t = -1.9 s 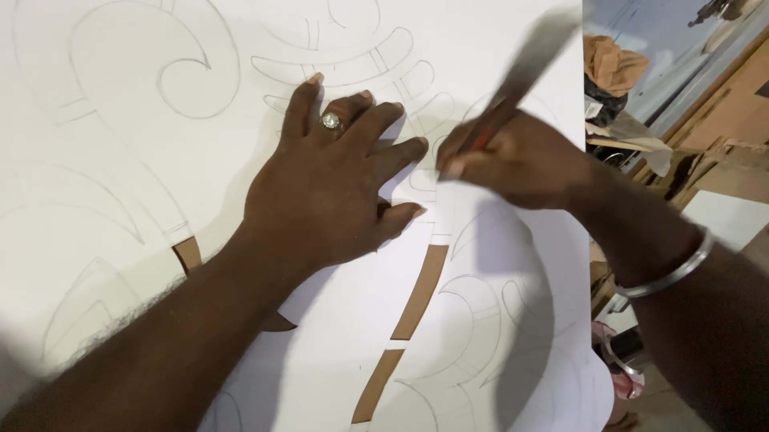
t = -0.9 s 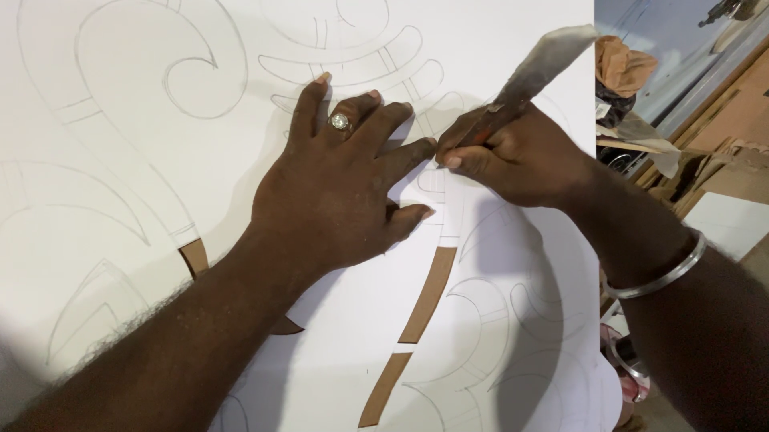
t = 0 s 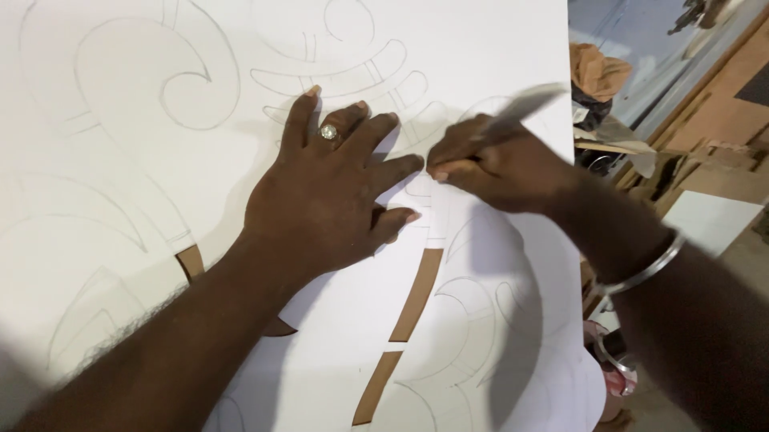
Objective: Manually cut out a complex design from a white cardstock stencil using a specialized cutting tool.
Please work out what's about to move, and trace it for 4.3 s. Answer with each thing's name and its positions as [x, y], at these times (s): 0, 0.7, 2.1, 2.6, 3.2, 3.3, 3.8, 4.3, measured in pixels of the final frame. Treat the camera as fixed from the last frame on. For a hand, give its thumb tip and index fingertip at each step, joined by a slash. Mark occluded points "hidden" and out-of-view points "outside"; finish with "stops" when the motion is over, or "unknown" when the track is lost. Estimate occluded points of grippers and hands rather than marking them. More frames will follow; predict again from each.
flat metal cutting blade with red mark: [500, 124] [535, 125] [515, 110] [509, 111] [497, 124] [521, 112] [512, 112] [500, 119]
left hand: [413, 219]/[413, 161] [415, 228]/[413, 177] [408, 233]/[409, 171] [407, 232]/[410, 167] stops
right hand: [437, 176]/[434, 172] [459, 144]/[447, 154] [439, 151]/[433, 165] [441, 158]/[438, 180] [450, 146]/[445, 138] [447, 149]/[439, 140] [444, 158]/[434, 146] [437, 158]/[433, 143]

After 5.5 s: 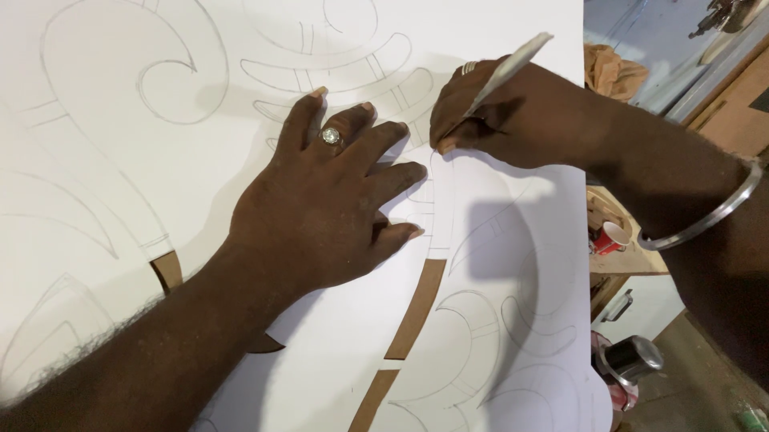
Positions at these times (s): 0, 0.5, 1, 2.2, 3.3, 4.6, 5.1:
flat metal cutting blade with red mark: [493, 86] [492, 71] [483, 57] [563, 105] [549, 85] [547, 121] [548, 139]
right hand: [444, 144]/[436, 142] [443, 140]/[448, 136] [455, 133]/[465, 129] [474, 126]/[467, 169] [465, 133]/[470, 175] [466, 166]/[465, 191] [467, 179]/[461, 190]

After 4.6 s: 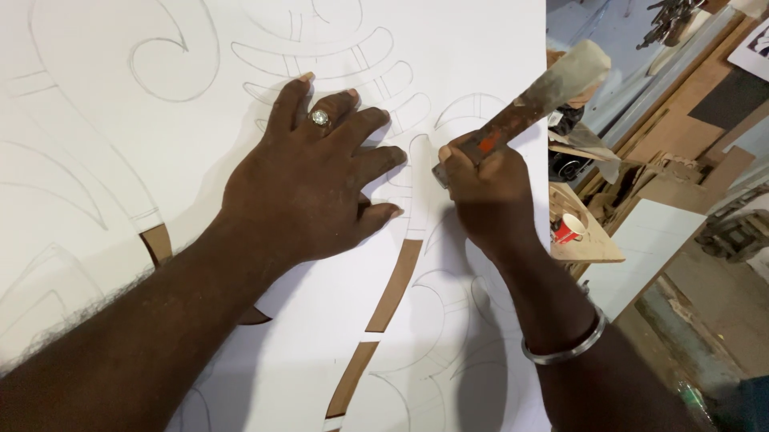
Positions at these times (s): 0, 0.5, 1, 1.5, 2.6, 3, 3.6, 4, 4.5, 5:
flat metal cutting blade with red mark: [521, 113] [522, 129] [518, 145] [514, 162] [506, 179] [532, 203] [509, 196] [508, 198] [498, 182] [491, 184]
right hand: [448, 151]/[446, 175] [449, 163]/[442, 175] [448, 181]/[441, 198] [444, 191]/[437, 210] [441, 208]/[432, 223] [455, 205]/[442, 216] [435, 203]/[425, 213] [434, 202]/[422, 211] [427, 202]/[418, 217] [423, 208]/[414, 221]

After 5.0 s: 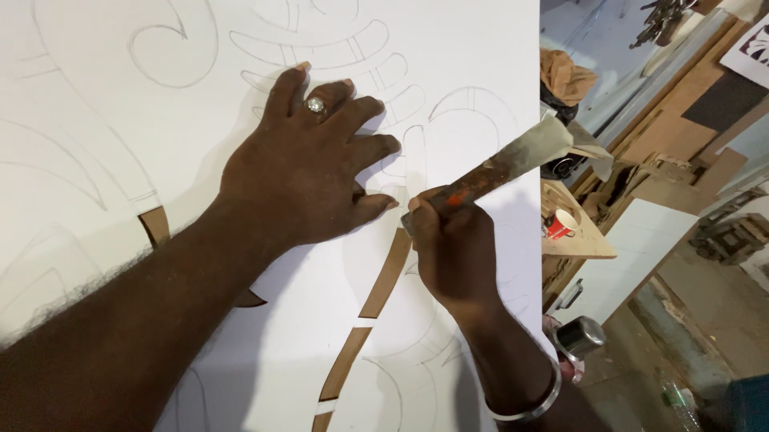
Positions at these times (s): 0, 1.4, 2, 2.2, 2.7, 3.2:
flat metal cutting blade with red mark: [488, 176] [500, 139] [486, 127] [492, 142] [515, 170] [513, 185]
narrow white cardstock cutout strip: [415, 170] [415, 170] [412, 177] [411, 176] [415, 177] [426, 158]
left hand: [382, 209]/[384, 144] [385, 210]/[387, 146] [384, 208]/[386, 143] [385, 206]/[388, 140] [388, 206]/[391, 141] [406, 191]/[409, 142]
right hand: [420, 201]/[412, 214] [429, 159]/[421, 177] [420, 167]/[414, 181] [425, 173]/[418, 186] [448, 179]/[439, 193] [438, 170]/[430, 165]

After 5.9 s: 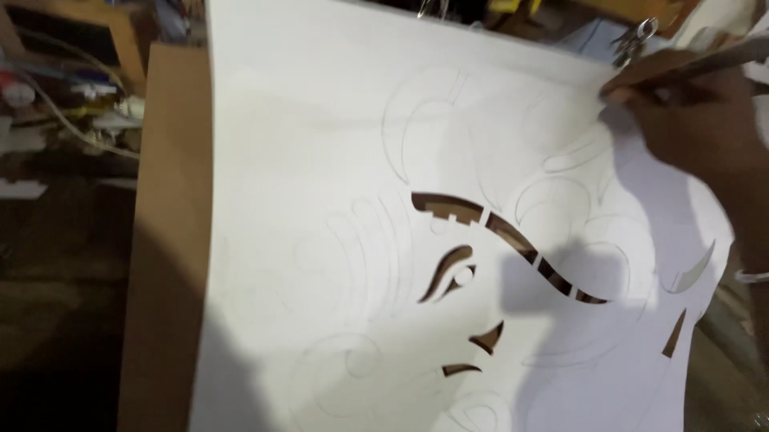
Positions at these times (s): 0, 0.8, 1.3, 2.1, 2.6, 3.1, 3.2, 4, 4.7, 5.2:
flat metal cutting blade with red mark: [703, 68] [549, 224] [516, 217] [509, 214] [504, 218] [501, 219] [501, 219] [496, 225] [558, 264] [562, 296]
large white cardstock stencil sheet: [439, 246] [410, 327] stops
right hand: [626, 95]/[626, 92] [483, 232]/[471, 231] [457, 239]/[450, 239] [450, 239]/[446, 247] [448, 244]/[442, 250] [447, 247]/[443, 253] [448, 248]/[445, 255] [444, 253]/[444, 256] [491, 264]/[486, 255] [497, 288]/[494, 277]

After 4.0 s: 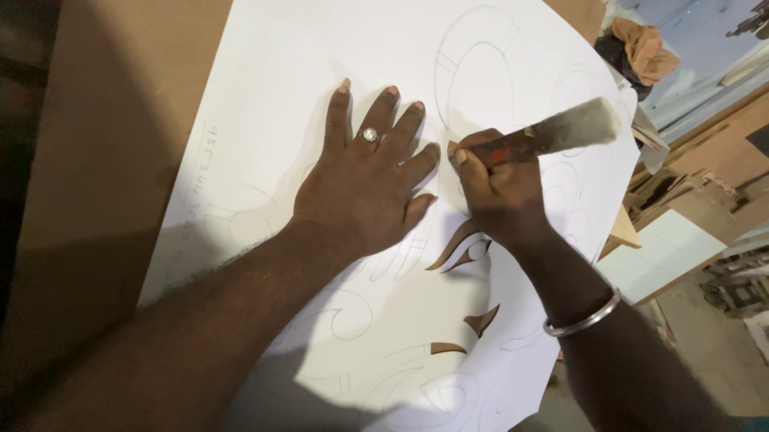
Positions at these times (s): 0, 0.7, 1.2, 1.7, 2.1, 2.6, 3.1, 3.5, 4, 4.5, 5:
flat metal cutting blade with red mark: [535, 139] [571, 206] [556, 241] [545, 193] [545, 185] [547, 175] [543, 173] [539, 174] [529, 178] [520, 196] [552, 226]
left hand: [429, 201]/[429, 146] [433, 215]/[446, 154] [432, 225]/[445, 164] [431, 225]/[439, 168] [432, 224]/[439, 162] [429, 223]/[439, 162] [431, 223]/[438, 162] [431, 223]/[439, 162] [430, 223]/[440, 162] [430, 223]/[440, 163] [428, 233]/[442, 176]
right hand: [462, 154]/[458, 160] [500, 188]/[496, 178] [493, 216]/[492, 205] [479, 185]/[469, 184] [481, 183]/[466, 189] [477, 180]/[465, 189] [476, 185]/[467, 187] [473, 188]/[468, 201] [469, 196]/[471, 199] [471, 202]/[467, 192] [483, 206]/[475, 204]

